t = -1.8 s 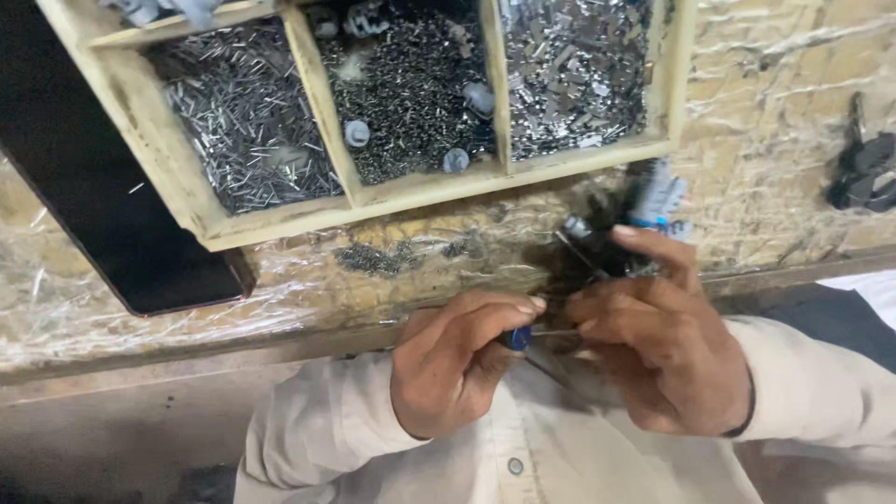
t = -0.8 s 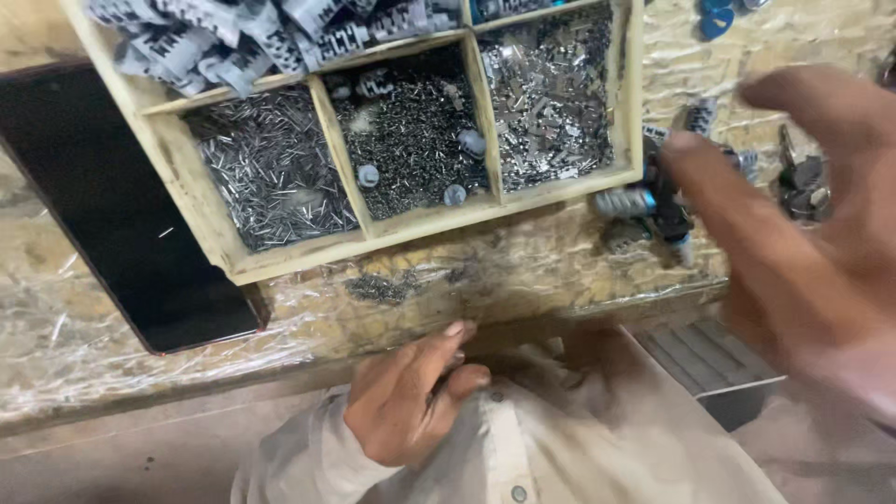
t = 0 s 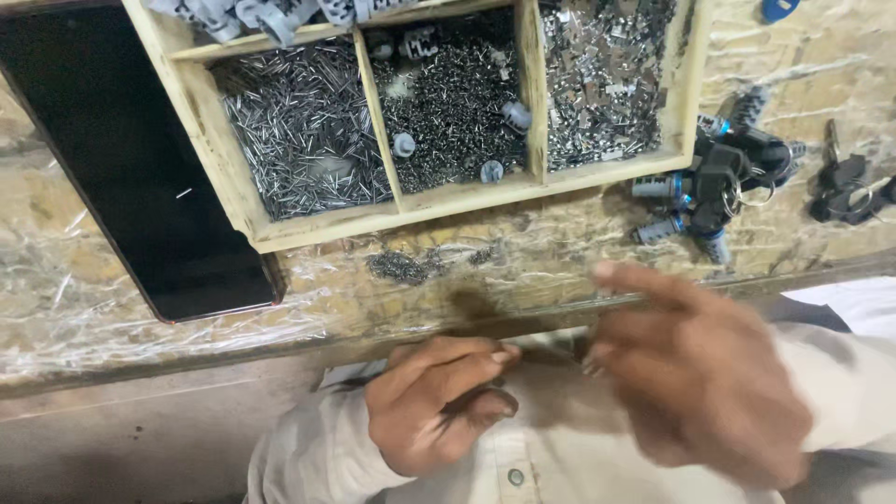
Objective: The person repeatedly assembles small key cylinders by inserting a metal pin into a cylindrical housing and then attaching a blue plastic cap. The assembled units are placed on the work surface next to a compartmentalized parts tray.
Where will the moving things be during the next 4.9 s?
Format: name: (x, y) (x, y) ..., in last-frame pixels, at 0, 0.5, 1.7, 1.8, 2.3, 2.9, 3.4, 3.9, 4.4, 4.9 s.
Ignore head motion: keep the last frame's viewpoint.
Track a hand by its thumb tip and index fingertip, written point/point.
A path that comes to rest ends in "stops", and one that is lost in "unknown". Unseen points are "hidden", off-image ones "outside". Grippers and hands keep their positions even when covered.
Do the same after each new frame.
small flat metal shutter piece: hidden hidden (472, 397) (465, 405) (495, 381) hidden hidden (451, 354) (498, 377) (512, 375)
left hand: (505, 396)/(484, 356) (513, 437)/(511, 396) (462, 400)/(463, 388) (462, 399)/(461, 386) (488, 394)/(481, 386) (461, 375)/(458, 367) (482, 359)/(476, 341) (451, 357)/(453, 345) (491, 376)/(488, 367) (503, 375)/(499, 368)
right hand: (590, 304)/(586, 302) (553, 405)/(565, 406) (560, 399)/(540, 385) (538, 397)/(521, 385) (531, 373)/(524, 366) (465, 299)/(420, 290) (426, 199)/(386, 163) (452, 294)/(428, 282) (521, 364)/(528, 356) (529, 363)/(537, 353)

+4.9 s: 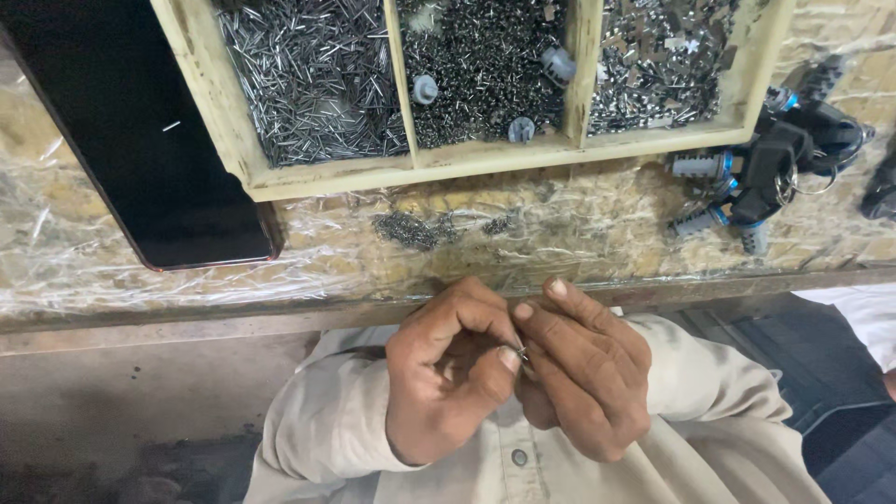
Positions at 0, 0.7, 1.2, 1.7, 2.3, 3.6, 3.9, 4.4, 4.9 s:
grey cylinder housing: hidden hidden hidden hidden (589, 275) hidden hidden hidden (460, 333)
blue plastic cap: hidden hidden hidden hidden hidden hidden hidden (701, 289) (521, 338)
small flat metal shutter piece: (517, 353) (518, 356) (516, 373) (485, 339) (488, 343) hidden hidden hidden hidden
left hand: (507, 352)/(504, 344) (506, 359)/(507, 347) (508, 365)/(511, 357) (477, 336)/(484, 328) (480, 341)/(490, 334) (542, 389)/(524, 367) (470, 422)/(487, 411) (511, 377)/(521, 368) (457, 341)/(457, 336)
right hand: (536, 343)/(546, 333) (539, 351)/(544, 343) (569, 359)/(553, 358) (608, 247)/(627, 182) (583, 285)/(594, 218) (526, 364)/(546, 356) (752, 212)/(747, 158) (705, 271)/(681, 235) (540, 354)/(525, 320)

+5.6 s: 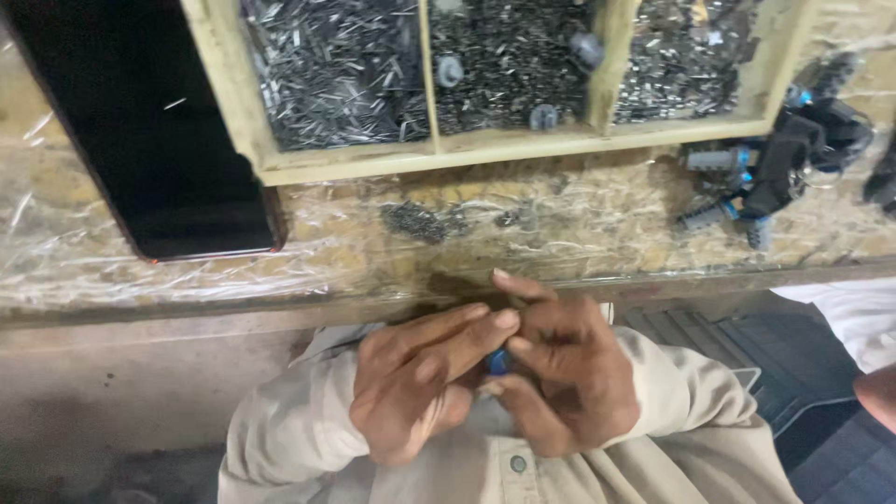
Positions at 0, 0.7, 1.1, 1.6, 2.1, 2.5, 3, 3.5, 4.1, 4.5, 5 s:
bunch of black keys with lock cylinders: (787, 157) (787, 157) (716, 187) (735, 191) (726, 198) (762, 213) (762, 213) (678, 228) (876, 187) (668, 241) (637, 242)
grey cylinder housing: (487, 364) (446, 368) (501, 329) (500, 323) (493, 322) (490, 324) (480, 320) (492, 316) (513, 319) (528, 317) (523, 318)
blue plastic cap: (498, 363) (459, 373) (516, 333) (514, 326) (507, 326) (503, 330) (497, 324) (507, 319) (529, 323) (543, 318) (534, 319)
left hand: (468, 372)/(442, 336) (469, 375)/(476, 345) (518, 339)/(514, 308) (515, 334)/(512, 302) (511, 331)/(509, 298) (505, 334)/(501, 306) (497, 327)/(497, 298) (506, 329)/(507, 296) (527, 330)/(528, 297) (547, 325)/(544, 292) (531, 321)/(532, 285)
right hand: (504, 373)/(524, 346) (687, 240)/(792, 164) (711, 254)/(749, 239) (673, 272)/(687, 248) (687, 257)/(728, 210) (859, 234)/outside (794, 245)/(824, 213) (721, 204)/(730, 175) outside (682, 308)/(692, 272) (616, 340)/(620, 317)

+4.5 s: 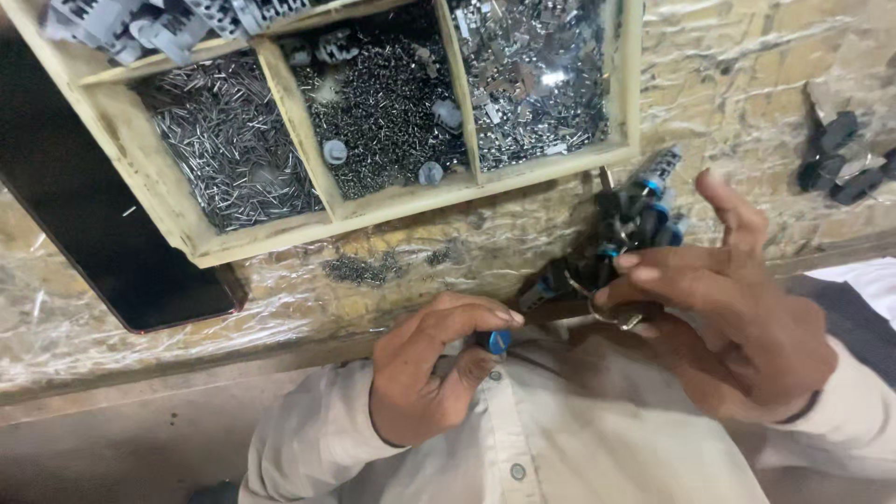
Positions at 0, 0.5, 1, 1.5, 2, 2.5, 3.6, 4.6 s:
bunch of black keys with lock cylinders: (619, 249) (586, 255) (580, 250) (751, 135) stops
grey cylinder housing: (484, 340) (478, 343) (524, 316) hidden hidden hidden hidden hidden
small flat metal shutter piece: hidden hidden hidden hidden hidden hidden (443, 405) (471, 395)
left hand: (505, 346)/(496, 315) (491, 343)/(478, 312) (510, 350)/(493, 287) (468, 346)/(440, 302) (471, 342)/(443, 304) (508, 471)/(512, 444) (439, 394)/(445, 386) (470, 391)/(463, 375)
right hand: (647, 313)/(641, 279) (583, 353)/(573, 331) (595, 320)/(578, 296) (582, 128)/(549, 98) (643, 142)/(619, 122) (516, 440)/(501, 410) (546, 356)/(525, 349) (489, 385)/(469, 378)

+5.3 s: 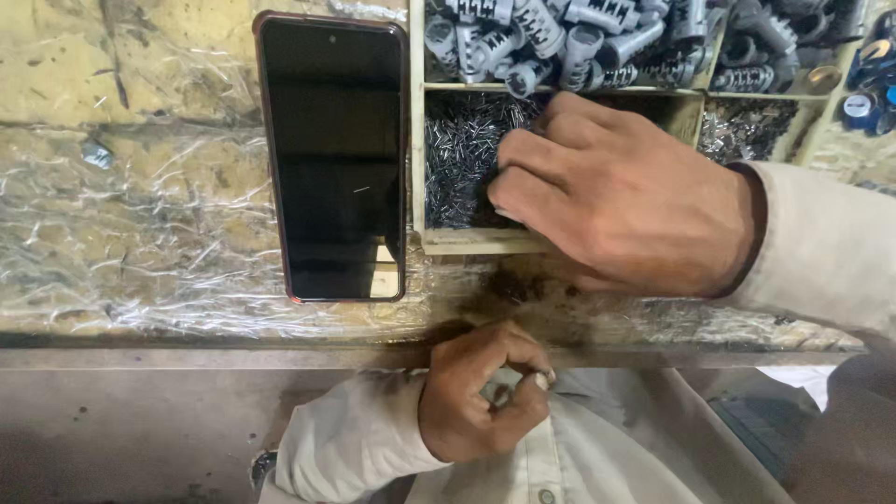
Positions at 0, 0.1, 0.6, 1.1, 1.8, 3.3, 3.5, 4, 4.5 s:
grey cylinder housing: hidden hidden hidden hidden hidden outside outside (560, 406) (566, 432)
small flat metal shutter piece: (551, 397) (549, 393) (536, 376) (556, 381) (567, 395) hidden hidden (550, 409) (557, 433)
left hand: (535, 382)/(536, 369) (531, 381)/(534, 368) (530, 385)/(530, 373) (551, 388)/(551, 379) (558, 397)/(563, 385) (540, 376)/(552, 368) (544, 375)/(555, 366) (538, 410)/(541, 406) (543, 439)/(537, 430)
right hand: (536, 244)/(512, 208) (530, 237)/(522, 217) (593, 400)/(614, 386) (591, 382)/(597, 380) (591, 398)/(601, 386) outside (760, 67)/(784, 20) (583, 412)/(579, 376) (588, 435)/(570, 400)

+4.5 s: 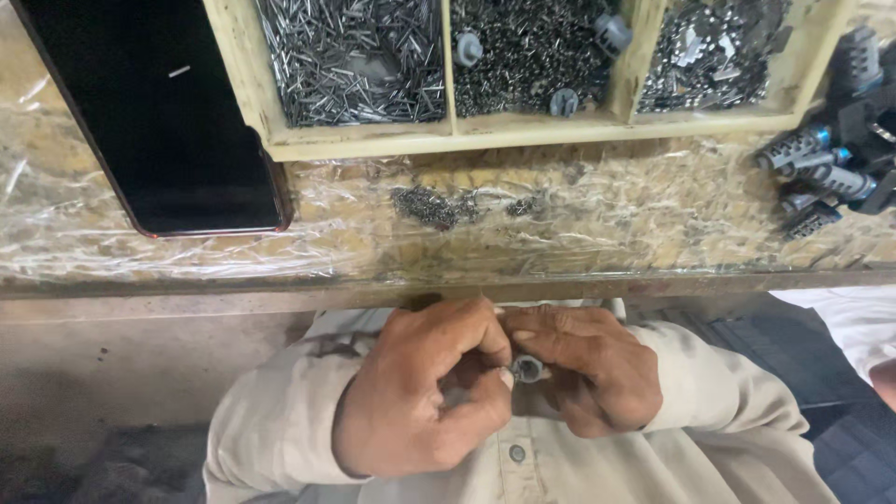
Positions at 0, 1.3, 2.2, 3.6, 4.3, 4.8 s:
bunch of black keys with lock cylinders: (847, 140) (847, 140) (847, 140) (847, 140) outside (769, 199)
grey cylinder housing: (526, 368) (524, 370) (477, 324) (461, 326) (498, 323) (540, 305)
blue plastic cap: hidden hidden (530, 319) (473, 328) (511, 326) (554, 304)
left hand: (493, 378)/(487, 368) (514, 379)/(514, 371) (453, 334)/(470, 325) (479, 336)/(481, 311) (519, 334)/(522, 304) (549, 306)/(567, 277)
right hand: (560, 368)/(534, 333) outside (539, 321)/(544, 286) (866, 130)/outside outside (685, 304)/(689, 284)

